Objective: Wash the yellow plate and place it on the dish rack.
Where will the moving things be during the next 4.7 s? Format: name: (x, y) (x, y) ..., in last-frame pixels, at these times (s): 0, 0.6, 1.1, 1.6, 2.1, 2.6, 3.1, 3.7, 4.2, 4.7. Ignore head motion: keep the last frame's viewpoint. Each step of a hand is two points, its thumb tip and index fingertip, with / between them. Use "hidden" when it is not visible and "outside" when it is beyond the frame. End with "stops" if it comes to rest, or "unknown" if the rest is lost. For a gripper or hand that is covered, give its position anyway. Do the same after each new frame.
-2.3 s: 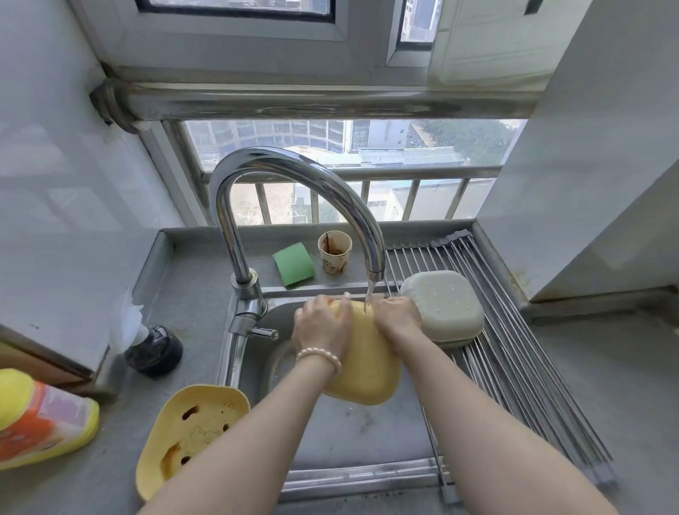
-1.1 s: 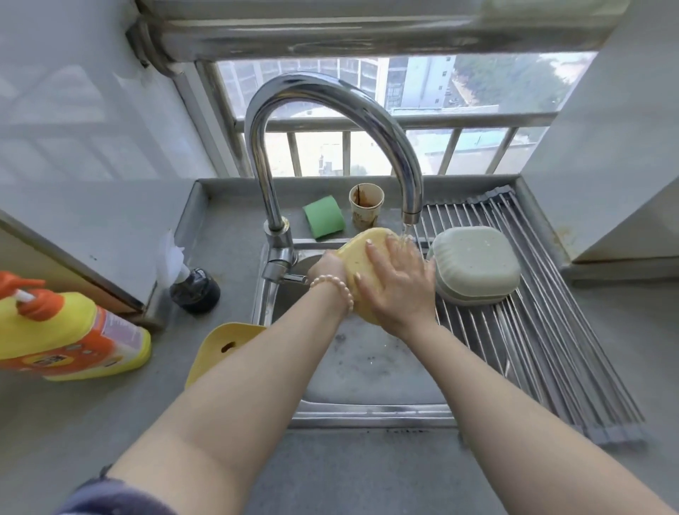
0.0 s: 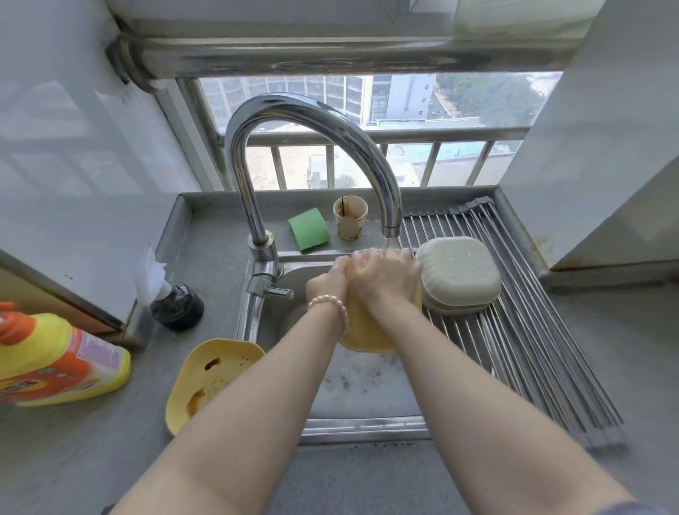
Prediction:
yellow square plate: (377, 308) (365, 315) (356, 288) (362, 284) (369, 291) (365, 309) (383, 291) (367, 281) (375, 291) (375, 284)
left hand: (348, 257)/(343, 279) (322, 273)/(321, 291) (307, 288)/(318, 294) (360, 260)/(326, 276) (335, 285)/(355, 297) (337, 293)/(349, 296) (345, 276)/(361, 275) (326, 252)/(363, 277) (322, 268)/(368, 280) (332, 264)/(359, 270)
right hand: (362, 249)/(372, 259) (350, 260)/(369, 274) (401, 262)/(403, 268) (416, 245)/(396, 261) (381, 245)/(408, 268) (380, 328)/(387, 331) (348, 294)/(391, 258) (316, 308)/(316, 285) (338, 302)/(375, 269) (319, 300)/(326, 275)

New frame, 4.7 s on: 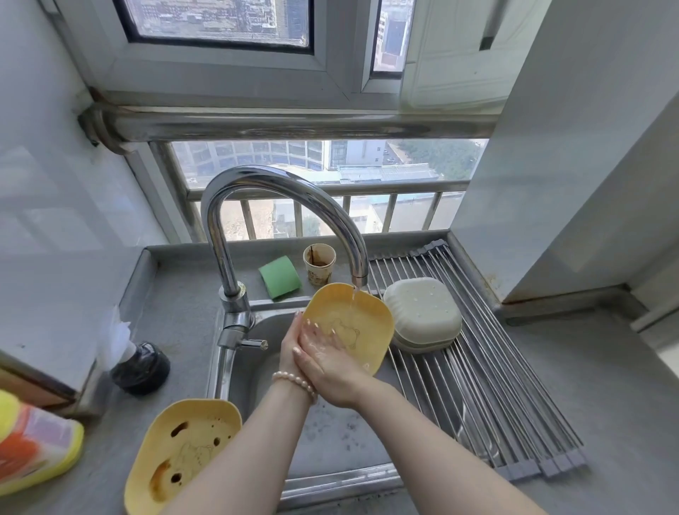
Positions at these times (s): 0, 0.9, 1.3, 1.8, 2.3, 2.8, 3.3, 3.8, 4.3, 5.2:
yellow square plate: (348, 328) (327, 328) (313, 321) (322, 329) (325, 328) (322, 333) (323, 325) (324, 331) (328, 339) (340, 338)
left hand: (305, 312)/(332, 316) (293, 295)/(305, 316) (321, 350)/(321, 341) (319, 363)/(325, 349) (313, 345)/(325, 338) (303, 353)/(311, 346) (316, 345)/(325, 340) (313, 340)/(305, 330) (286, 340)/(330, 347) (301, 330)/(326, 328)
right hand: (294, 349)/(299, 322) (349, 396)/(352, 366) (314, 369)/(307, 370) (356, 382)/(346, 372) (342, 370)/(347, 349) (344, 390)/(338, 375) (325, 379)/(319, 376) (326, 374)/(316, 379) (335, 398)/(327, 401) (305, 360)/(300, 332)

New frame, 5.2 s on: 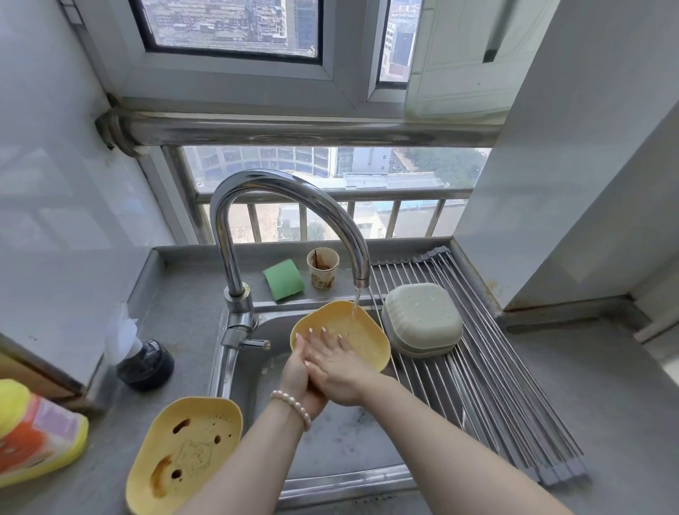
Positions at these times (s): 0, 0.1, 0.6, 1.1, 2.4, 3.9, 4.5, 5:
yellow square plate: (342, 340) (342, 343) (342, 358) (346, 336) (370, 353) (348, 360) (325, 329) (338, 326)
left hand: (303, 331)/(328, 330) (302, 327)/(332, 338) (325, 323)/(324, 331) (354, 298)/(316, 311) (380, 319)/(374, 326) (349, 302)/(343, 320) (289, 322)/(302, 328) (307, 303)/(291, 319)
right hand: (306, 360)/(302, 333) (306, 367)/(298, 341) (337, 363)/(369, 384) (377, 286)/(379, 296) (394, 301)/(388, 309) (367, 307)/(364, 322) (309, 340)/(326, 309) (380, 301)/(369, 317)

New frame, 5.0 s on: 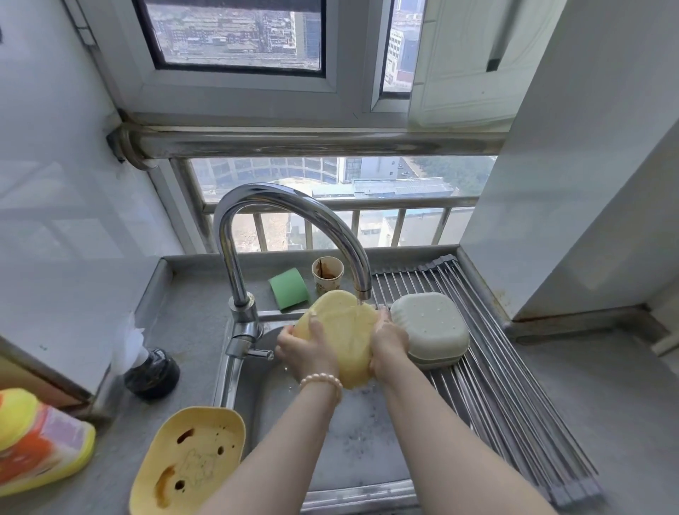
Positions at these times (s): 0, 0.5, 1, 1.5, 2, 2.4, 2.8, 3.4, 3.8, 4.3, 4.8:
yellow square plate: (342, 337) (350, 340) (340, 370) (344, 357) (369, 340) (359, 330) (339, 333) (330, 326) (326, 350) (354, 362) (408, 322)
left hand: (309, 314)/(294, 330) (378, 346)/(362, 305) (343, 311)/(331, 334) (320, 339)/(342, 362) (327, 329)/(351, 340) (308, 314)/(341, 322) (307, 315)/(323, 328) (333, 354)/(318, 334) (298, 365)/(305, 352) (325, 375)/(331, 374) (295, 368)/(298, 375)
right hand: (384, 311)/(373, 327) (397, 315)/(389, 322) (349, 312)/(344, 335) (342, 332)/(355, 359) (343, 339)/(375, 310) (309, 347)/(312, 312) (339, 391)/(314, 369) (339, 390)/(329, 378) (359, 386)/(356, 352) (386, 355)/(377, 346) (434, 319)/(433, 317)

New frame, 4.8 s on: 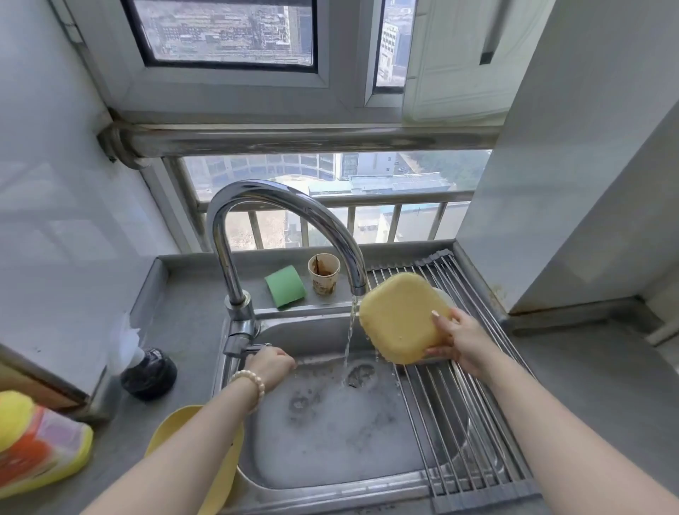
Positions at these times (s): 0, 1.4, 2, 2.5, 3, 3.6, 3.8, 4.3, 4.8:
yellow square plate: (404, 317) (425, 321) stops
yellow square plate: (195, 459) (292, 417) (326, 400) (340, 393) (339, 383) (338, 382) (330, 379) (324, 366) (325, 382)
left hand: (293, 366)/(296, 372) (276, 372)/(271, 381) (297, 367)/(308, 363) (299, 363)/(312, 364) (295, 354)/(305, 348) (294, 348)/(310, 350) (289, 339)/(303, 345) (324, 392)/(315, 368) (294, 360)/(302, 353)
right hand: (430, 314)/(430, 312) (285, 446)/(313, 442) (308, 425)/(334, 378) (291, 422)/(318, 371) (280, 429)/(294, 384) (286, 409)/(290, 365) (328, 438)/(306, 418) (337, 424)/(328, 431) (323, 432)/(334, 345)

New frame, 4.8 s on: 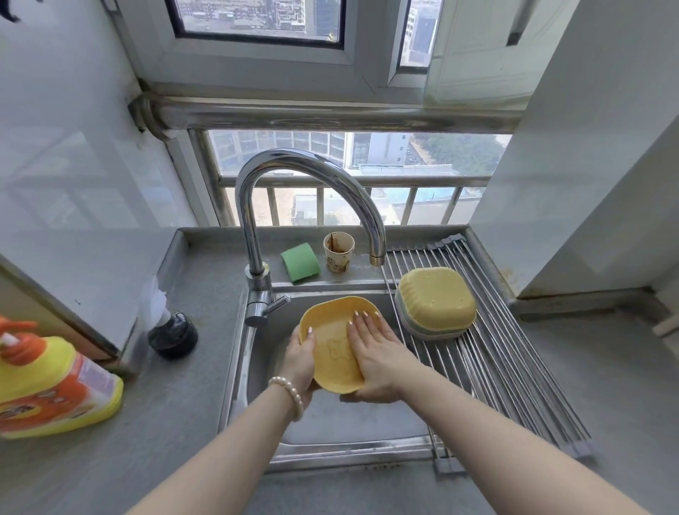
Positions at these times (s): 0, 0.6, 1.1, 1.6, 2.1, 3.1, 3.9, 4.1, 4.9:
yellow square plate: (343, 343) (367, 348) (344, 355) (349, 330) (345, 345) (364, 364) (354, 355) (362, 337) (375, 316)
chrome faucet lever: (277, 305) (277, 305) (277, 305) (277, 305) (277, 305) (277, 305) (274, 319) stops
left hand: (310, 327)/(318, 321) (325, 324)/(344, 324) (311, 336)/(332, 344) (317, 309)/(336, 324) (306, 326)/(327, 337) (343, 314)/(347, 328) (310, 330)/(302, 330) (331, 318)/(339, 336) (339, 309)/(366, 310)
right hand: (337, 393)/(348, 316) (310, 355)/(332, 319) (358, 369)/(385, 377) (375, 280)/(367, 291) (337, 328)/(346, 302) (374, 307)/(395, 338) (369, 300)/(386, 332) (371, 283)/(383, 318) (338, 332)/(338, 300)

